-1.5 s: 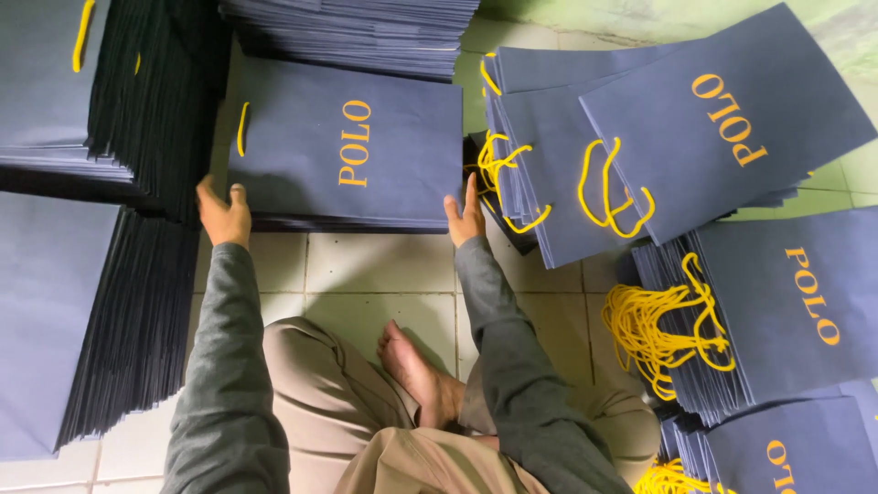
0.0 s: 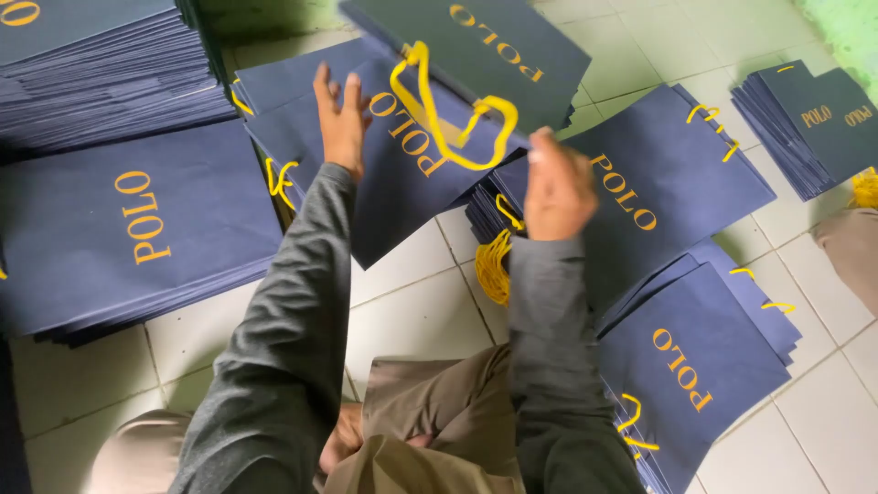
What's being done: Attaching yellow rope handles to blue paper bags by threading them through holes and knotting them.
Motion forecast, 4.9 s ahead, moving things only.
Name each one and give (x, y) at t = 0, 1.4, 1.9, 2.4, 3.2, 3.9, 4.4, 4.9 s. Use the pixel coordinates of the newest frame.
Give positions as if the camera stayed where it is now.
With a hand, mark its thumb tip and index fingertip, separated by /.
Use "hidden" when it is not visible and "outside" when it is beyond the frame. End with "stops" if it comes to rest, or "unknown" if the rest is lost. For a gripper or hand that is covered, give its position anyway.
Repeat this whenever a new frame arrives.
blue POLO paper bag: (473, 66) (373, 392) (344, 411) (349, 409) (355, 408) (370, 417) (367, 422) (365, 412)
left hand: (355, 83)/(326, 66) (267, 401)/(275, 390) (271, 461)/(295, 421) (285, 461)/(289, 415) (283, 469)/(301, 418) (277, 462)/(292, 409) (262, 463)/(279, 406) (262, 459)/(285, 403)
right hand: (536, 161)/(539, 140) (438, 396)/(419, 376) (349, 454)/(329, 451) (387, 436)/(371, 420) (376, 439)/(370, 434) (359, 488)/(356, 485) (409, 409)/(398, 430) (378, 451)/(370, 445)

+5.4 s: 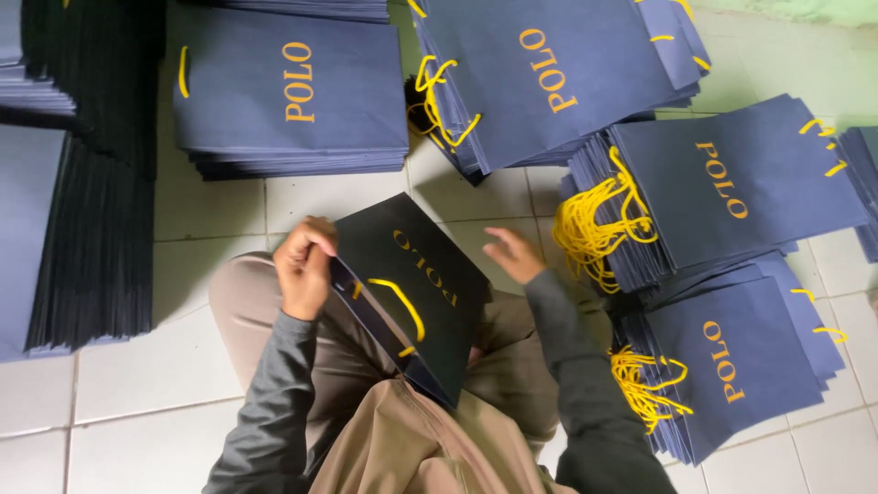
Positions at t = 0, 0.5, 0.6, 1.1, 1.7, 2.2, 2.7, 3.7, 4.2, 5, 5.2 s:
blue POLO paper bag: (412, 288) (345, 304) (342, 304) (345, 296) (333, 302) (352, 291) (373, 278) (304, 94) (294, 89) stops
blue POLO paper bag: (543, 71) (543, 71) (543, 71) (543, 71) (543, 71) (543, 71) (543, 71) (543, 71) (543, 71) (584, 141) (571, 232)
left hand: (331, 233)/(335, 256) (244, 315)/(223, 313) (256, 346)/(249, 339) (301, 372)/(291, 357) (323, 355)/(317, 356) (333, 377)/(281, 358) (288, 401)/(302, 345) (213, 133)/(190, 121) (305, 98)/(289, 69) (442, 59)/(452, 28) (461, 196)/(474, 169)
right hand: (487, 247)/(488, 229) (423, 272)/(435, 252) (419, 275)/(427, 254) (314, 378)/(334, 375) (331, 353)/(348, 366) (434, 244)/(449, 234) (439, 256)/(437, 252) (392, 131)/(418, 106) (430, 199)/(428, 181) (685, 206)/(704, 184) (685, 265)/(691, 251)

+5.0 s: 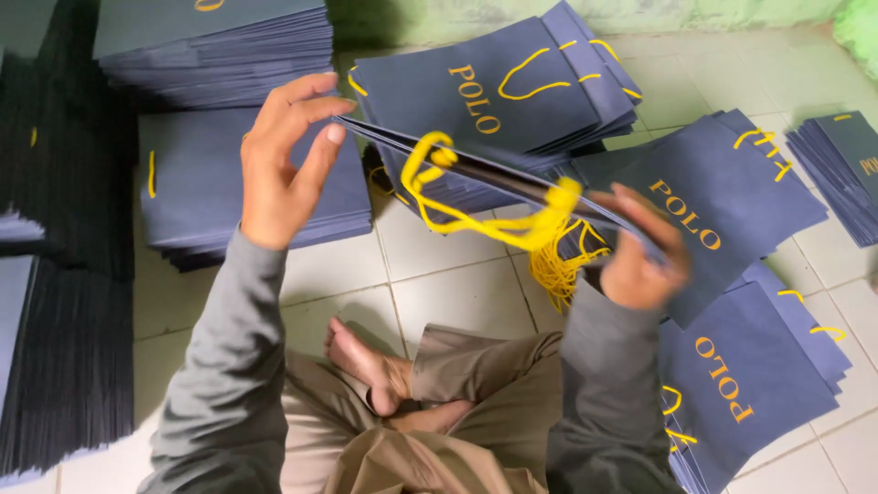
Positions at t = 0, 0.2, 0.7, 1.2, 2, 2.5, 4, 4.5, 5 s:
blue POLO paper bag: (501, 185) (502, 274) (463, 317) (458, 327) (443, 323) (443, 315) (441, 323) (382, 340) (238, 376)
left hand: (343, 137)/(346, 110) (362, 266)/(366, 240) (377, 316)/(386, 305) (399, 336)/(396, 308) (381, 344)/(388, 294) (376, 346)/(385, 296) (365, 334)/(386, 287) (264, 299)/(299, 287) (1, 331)/outside
right hand: (611, 230)/(619, 209) (626, 287)/(626, 273) (543, 323)/(568, 289) (526, 280)/(528, 266) (482, 322)/(462, 310) (496, 318)/(491, 315) (482, 304)/(472, 302) (506, 256)/(490, 237) (387, 322)/(377, 304)

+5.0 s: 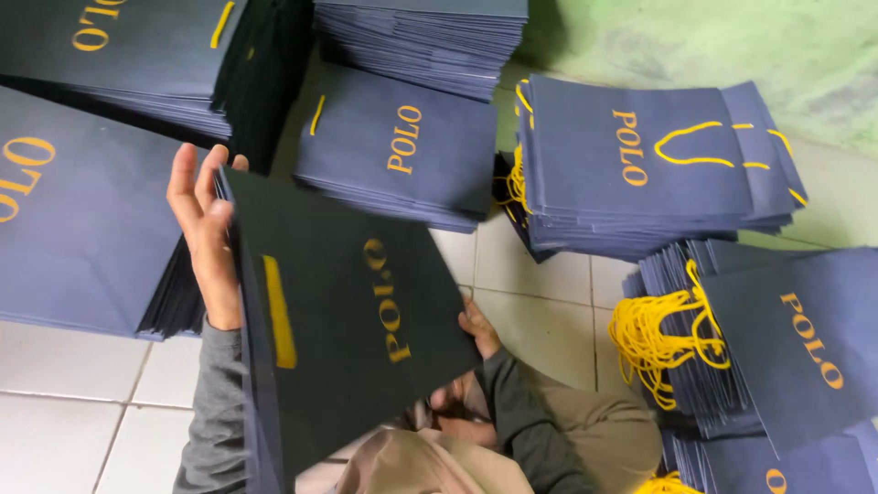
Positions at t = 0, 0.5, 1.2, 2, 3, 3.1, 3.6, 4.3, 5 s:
blue POLO paper bag: (350, 316) (374, 120) (381, 131) stops
blue POLO paper bag: (634, 148) (634, 148) (634, 148) (599, 143) (603, 173) (561, 244) (526, 321) (546, 329) (548, 323)
left hand: (216, 206)/(195, 157) (263, 170)/(257, 154) (290, 177)/(264, 153) (509, 180)/(496, 151) (474, 121)/(464, 66) (441, 150)/(453, 114) (461, 278)/(448, 245) (473, 305)/(492, 269) (477, 302)/(484, 266)
right hand: (461, 313)/(455, 293) (470, 185)/(493, 169) (457, 189)/(480, 171) (615, 207)/(636, 219) (657, 287)/(700, 281) (617, 308)/(662, 300) (595, 364)/(602, 326) (569, 309)/(563, 296) (552, 364)/(545, 362)

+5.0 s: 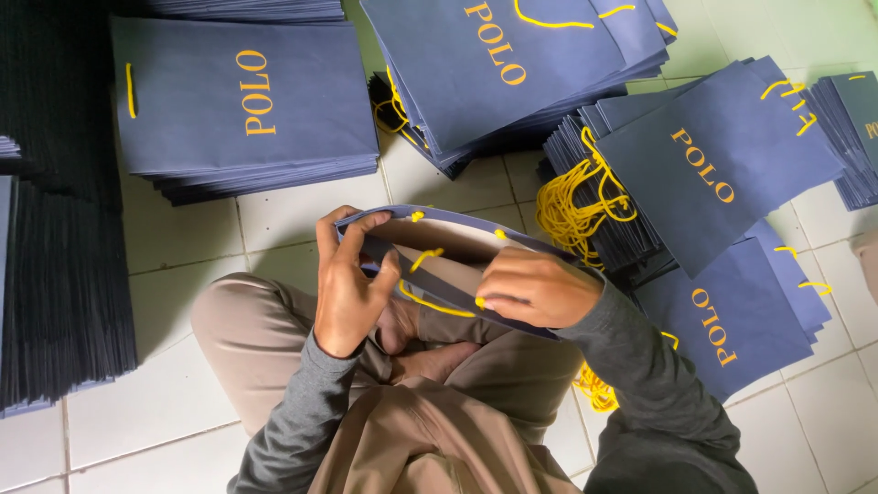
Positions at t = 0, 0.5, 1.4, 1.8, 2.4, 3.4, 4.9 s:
blue POLO paper bag: (456, 263) (456, 273) (462, 276) (471, 277) (465, 270) (199, 69) (235, 88)
left hand: (393, 257)/(388, 216) (397, 271)/(400, 224) (393, 267)/(402, 219) (396, 264)/(405, 217) (392, 235)/(381, 233) (68, 167)/(37, 150) (407, 133)/(386, 122)
right hand: (485, 298)/(479, 297) (457, 241)/(444, 234) (505, 242)/(510, 245) (519, 237)/(527, 229) (597, 221)/(581, 183) (347, 103)/(359, 68) (529, 132)/(534, 131)

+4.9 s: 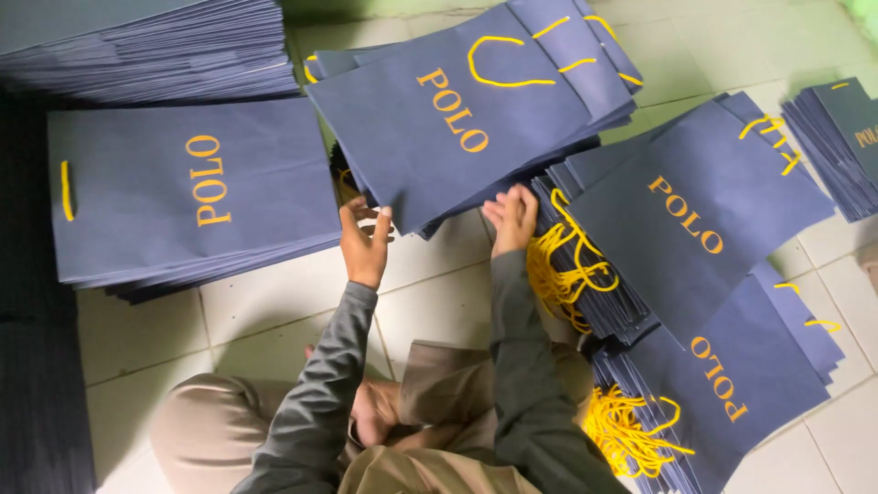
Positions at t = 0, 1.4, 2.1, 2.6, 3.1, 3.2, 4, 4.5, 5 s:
blue POLO paper bag: (450, 115) (402, 440) (373, 458) (393, 433) (384, 467) (394, 478) (400, 467) (411, 489) (412, 445)
left hand: (383, 211)/(360, 200) (358, 364)/(314, 319) (343, 389)/(348, 342) (338, 387)/(343, 335) (339, 399)/(351, 342) (344, 402)/(358, 345) (349, 395)/(364, 336) (340, 392)/(357, 331) (367, 388)/(372, 336)
right hand: (513, 191)/(519, 186) (531, 438)/(544, 378) (418, 380)/(405, 378) (471, 408)/(461, 395) (442, 392)/(434, 384) (415, 386)/(411, 377) (476, 395)/(456, 387) (515, 373)/(526, 387) (461, 376)/(468, 383)

